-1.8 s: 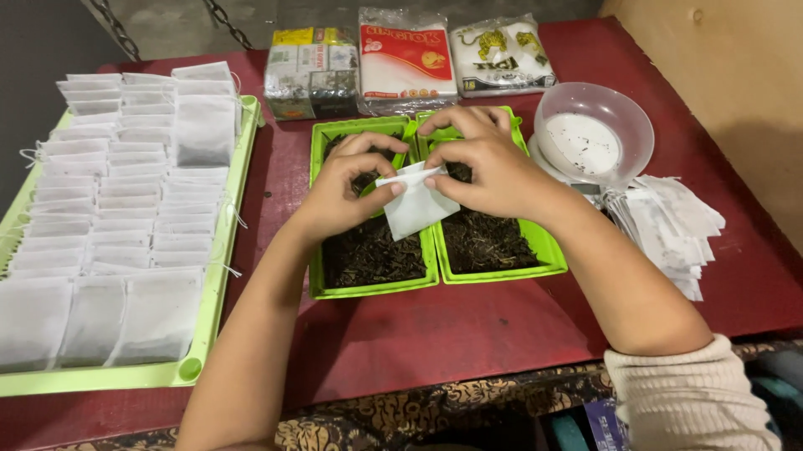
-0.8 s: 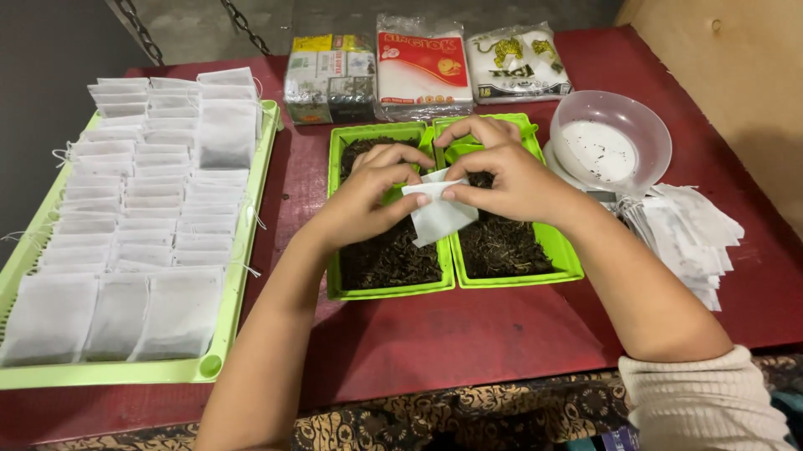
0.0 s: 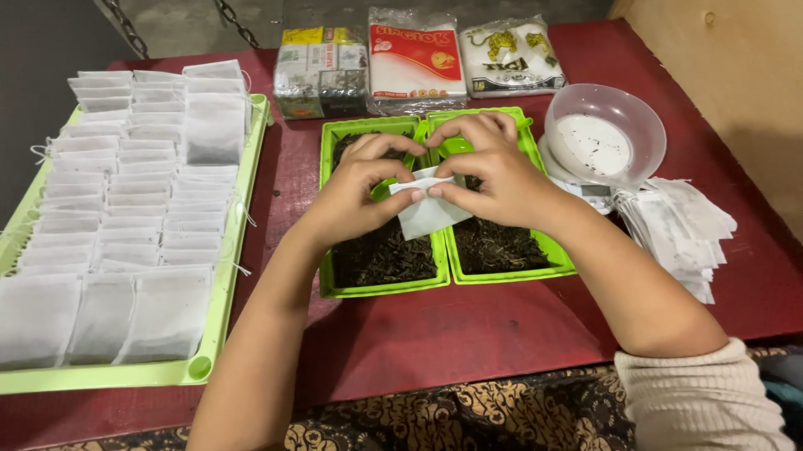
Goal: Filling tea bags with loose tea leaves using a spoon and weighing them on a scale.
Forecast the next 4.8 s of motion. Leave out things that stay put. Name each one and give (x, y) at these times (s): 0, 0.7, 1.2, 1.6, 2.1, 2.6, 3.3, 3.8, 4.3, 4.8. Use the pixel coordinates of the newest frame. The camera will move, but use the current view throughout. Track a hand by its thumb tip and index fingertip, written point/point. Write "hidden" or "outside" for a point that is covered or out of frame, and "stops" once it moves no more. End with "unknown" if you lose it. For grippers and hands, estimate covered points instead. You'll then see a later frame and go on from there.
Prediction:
white paper tea bag: (428, 205) (427, 192) (427, 200) (429, 207) (426, 164) (410, 149) (420, 166) (421, 153) (435, 153) (429, 140)
left hand: (419, 194)/(413, 191) (409, 181)/(407, 175) (411, 180)/(406, 181) (417, 178)/(413, 181) (411, 151)/(411, 135) (386, 136)/(393, 126) (401, 152)/(406, 140) (402, 161)/(396, 150) (402, 143)/(414, 132) (405, 142)/(419, 133)
right hand: (432, 192)/(441, 186) (442, 183)/(448, 178) (436, 184)/(444, 180) (442, 185)/(453, 179) (451, 148)/(453, 139) (424, 143)/(436, 127) (438, 157)/(447, 152) (439, 143)/(439, 135) (438, 148)/(431, 133) (433, 143)/(440, 136)

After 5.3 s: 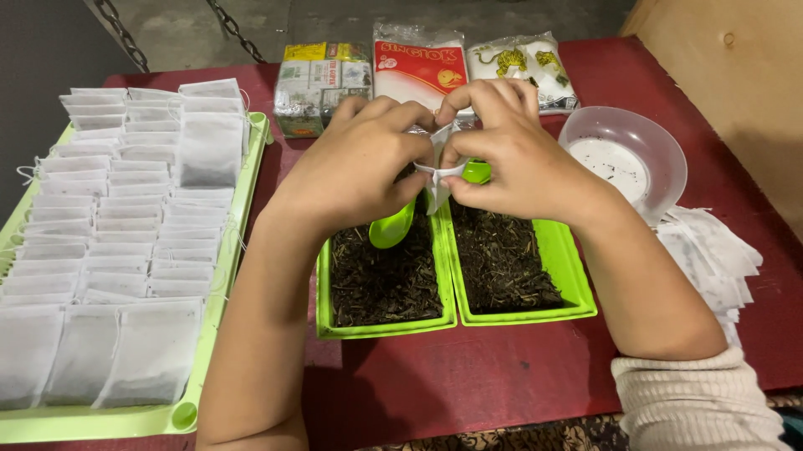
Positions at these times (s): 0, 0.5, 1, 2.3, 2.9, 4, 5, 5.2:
white paper tea bag: (437, 173) (433, 173) (430, 165) (427, 179) (440, 182) (440, 127) (446, 123) (436, 134)
left hand: (426, 178)/(428, 166) (422, 181)/(427, 164) (422, 179)/(418, 155) (418, 179)/(421, 165) (420, 179)/(428, 160) (411, 168)/(420, 110) (395, 146)/(423, 106) (416, 156)/(422, 66)
right hand: (449, 179)/(456, 174) (445, 183)/(453, 176) (439, 173)/(451, 168) (453, 182)/(462, 174) (457, 179)/(458, 176) (481, 136)/(483, 144) (476, 140)/(478, 147) (469, 147)/(478, 156)

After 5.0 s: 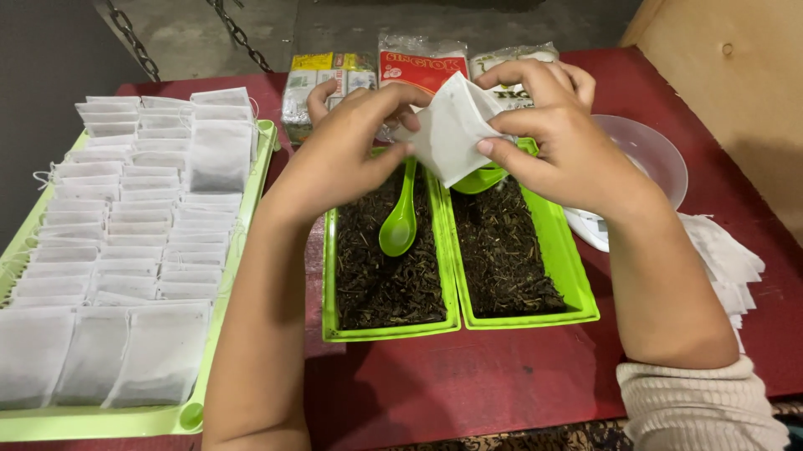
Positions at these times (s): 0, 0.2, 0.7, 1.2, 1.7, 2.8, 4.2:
white paper tea bag: (450, 129) (441, 140) (440, 135) (437, 149) (345, 112) (361, 123) (335, 112)
green plastic spoon: (403, 215) (403, 215) (403, 215) (403, 215) (403, 215) (397, 182) (398, 168)
left hand: (400, 152)/(428, 113) (422, 161)/(428, 75) (445, 191)/(449, 65) (436, 185)/(465, 113) (367, 120)/(336, 68) (385, 132)/(359, 84) (361, 115)/(326, 70)
right hand: (479, 146)/(482, 152) (473, 152)/(482, 161) (433, 172)/(456, 182) (453, 164)/(439, 144) (422, 183)/(415, 142) (438, 167)/(453, 148) (444, 153)/(466, 136)

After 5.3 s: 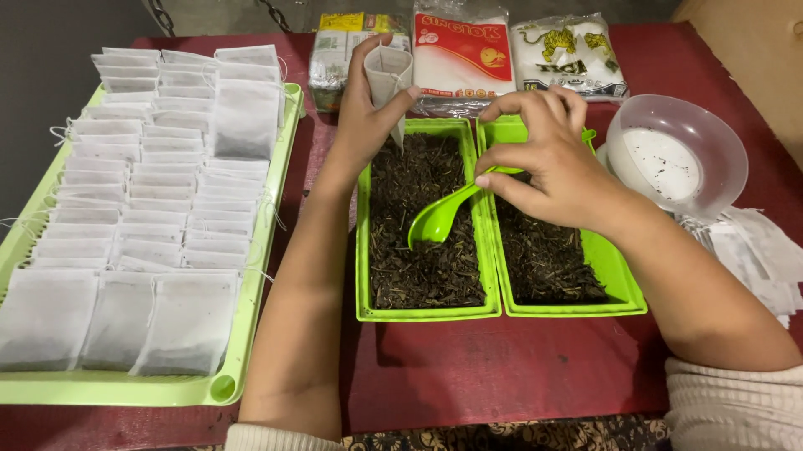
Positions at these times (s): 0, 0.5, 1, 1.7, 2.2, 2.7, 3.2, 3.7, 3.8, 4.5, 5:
white paper tea bag: (390, 85) (407, 95) (444, 133) (443, 133) (440, 136) (439, 139) (423, 173) (412, 137) (412, 135) (409, 114) (414, 116)
green plastic spoon: (452, 207) (476, 177) (534, 96) (519, 74) (513, 93) (510, 102) (480, 141) (507, 125) (509, 124) (471, 211) (468, 218)
left hand: (415, 91)/(391, 39) (429, 112)/(417, 49) (455, 164)/(482, 94) (453, 161)/(462, 73) (452, 161)/(471, 93) (452, 164)/(468, 94) (441, 169)/(473, 104) (422, 154)/(455, 108) (416, 151)/(451, 105) (423, 133)/(433, 69) (425, 136)/(437, 72)
right hand: (479, 180)/(477, 178) (513, 136)/(516, 135) (609, 53)/(611, 61) (580, 138)/(588, 100) (553, 171)/(566, 146) (547, 151)/(552, 152) (519, 175)/(535, 185) (552, 165)/(555, 168) (585, 137)/(556, 154) (490, 188)/(504, 189) (486, 181)/(490, 181)

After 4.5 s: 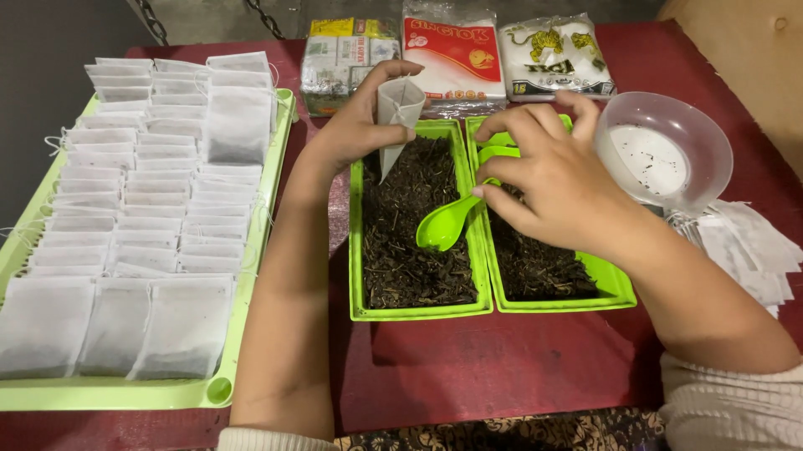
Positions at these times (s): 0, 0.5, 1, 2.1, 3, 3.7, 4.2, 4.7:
white paper tea bag: (398, 118) (402, 120) (410, 127) (403, 128) (405, 134) (406, 135) (406, 135) (416, 141)
green plastic spoon: (459, 212) (459, 219) (496, 139) (464, 179) (462, 231) (461, 229) (454, 233) (500, 128)
left hand: (412, 136)/(420, 73) (414, 140)/(424, 76) (412, 149)/(436, 87) (410, 149)/(427, 93) (413, 150)/(432, 95) (415, 152)/(435, 99) (416, 153)/(434, 100) (424, 163)/(453, 105)
right hand: (477, 189)/(491, 189) (475, 182)/(479, 182) (549, 100)/(547, 100) (506, 169)/(524, 158) (471, 224)/(489, 217) (476, 208)/(484, 205) (472, 191)/(469, 189) (558, 87)/(559, 96)

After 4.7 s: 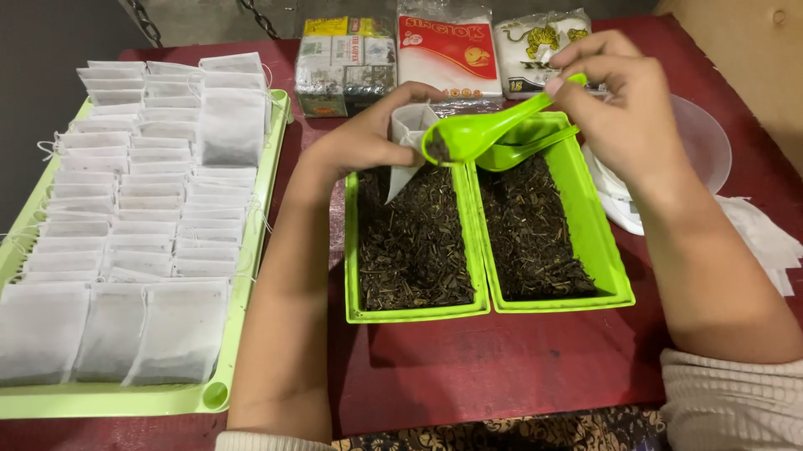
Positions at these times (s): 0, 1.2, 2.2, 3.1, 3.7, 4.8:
white paper tea bag: (409, 140) (388, 120) (402, 135) (411, 141) (383, 116) (447, 136)
green plastic spoon: (493, 127) (434, 195) (478, 140) (477, 73) (435, 205) (405, 184)
left hand: (417, 162)/(445, 103) (404, 137)/(410, 72) (409, 151)/(431, 93) (424, 161)/(429, 92) (403, 123)/(401, 60) (457, 125)/(474, 78)
right hand: (550, 84)/(551, 93) (460, 179)/(475, 168) (532, 97)/(542, 113) (545, 113)/(545, 92) (457, 176)/(464, 173) (476, 146)/(490, 144)

